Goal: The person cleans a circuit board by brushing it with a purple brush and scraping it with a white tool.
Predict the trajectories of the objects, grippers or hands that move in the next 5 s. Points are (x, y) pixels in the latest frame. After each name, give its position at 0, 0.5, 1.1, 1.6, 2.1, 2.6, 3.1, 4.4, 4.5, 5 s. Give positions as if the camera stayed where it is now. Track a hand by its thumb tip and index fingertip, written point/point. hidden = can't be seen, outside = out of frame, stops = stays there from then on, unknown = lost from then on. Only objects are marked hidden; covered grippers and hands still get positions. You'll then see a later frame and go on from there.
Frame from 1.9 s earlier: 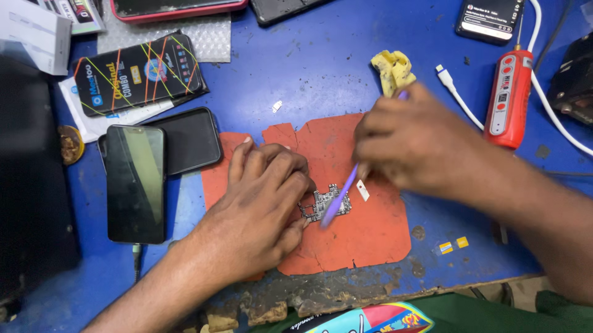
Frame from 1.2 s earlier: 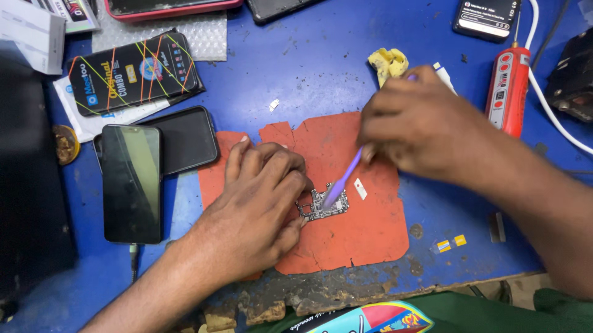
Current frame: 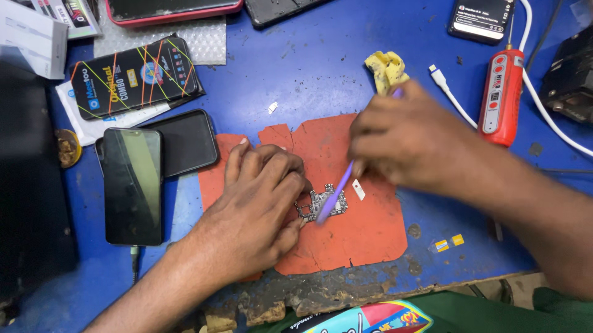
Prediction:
purple brush: (344, 180) (339, 178) (337, 185) (343, 169) (337, 192) (334, 193) (347, 168) hidden hidden (349, 177)
right hand: (372, 168)/(365, 165) (370, 169)/(361, 167) (366, 175)/(355, 174) (367, 157)/(359, 154) (370, 183)/(354, 177) (369, 180)/(357, 173) (368, 159)/(363, 154) unknown

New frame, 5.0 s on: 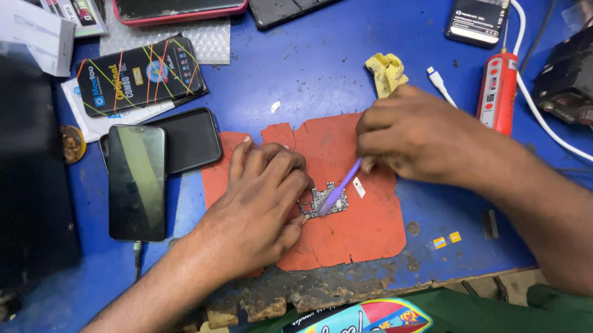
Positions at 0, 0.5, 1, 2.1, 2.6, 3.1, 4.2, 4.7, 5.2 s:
purple brush: (350, 175) (340, 187) (350, 170) (345, 188) (356, 171) (348, 186) (354, 166) (342, 185) (349, 167)
right hand: (377, 167)/(366, 159) (379, 171)/(363, 170) (380, 164)/(370, 164) (384, 179)/(373, 174) (382, 165)/(370, 160) (386, 178)/(374, 173) (379, 160)/(372, 156) (381, 176)/(367, 171) (382, 161)/(367, 157)

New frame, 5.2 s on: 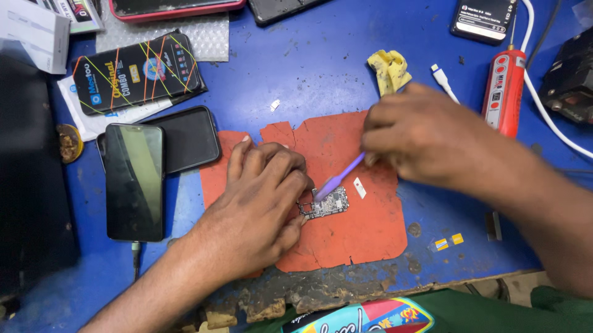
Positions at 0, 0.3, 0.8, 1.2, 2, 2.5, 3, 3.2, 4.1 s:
purple brush: (350, 167) (353, 165) (344, 179) (353, 162) (339, 178) (354, 169) (348, 187) (357, 173) (360, 165)
right hand: (383, 161)/(368, 157) (384, 159)/(370, 155) (386, 172)/(376, 167) (385, 158)/(374, 155) (380, 169)/(371, 163) (391, 163)/(373, 159) (392, 181)/(378, 176) (393, 163)/(380, 162) (390, 161)/(381, 161)

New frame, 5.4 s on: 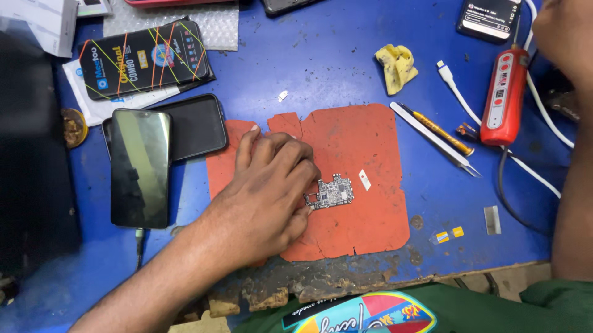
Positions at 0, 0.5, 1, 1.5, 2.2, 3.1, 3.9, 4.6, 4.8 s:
purple brush: hidden hidden hidden (454, 32) hidden (519, 13) (411, 87) hidden hidden
right hand: (524, 22)/(520, 16) (526, 12)/(519, 13) (535, 7)/(522, 12) (509, 27)/(493, 38) (534, 17)/(513, 24) (522, 18)/(506, 25) (447, 87)/(441, 74) (536, 2)/(525, 13) (535, 3)/(523, 15)

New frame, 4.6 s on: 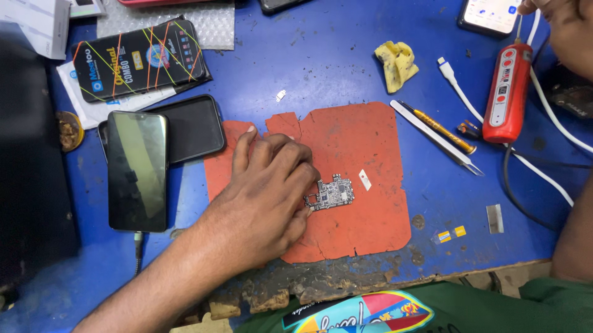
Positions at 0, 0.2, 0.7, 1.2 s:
right hand: outside/(526, 10) outside/(524, 11) (522, 16)/(512, 29) (534, 9)/(523, 16)

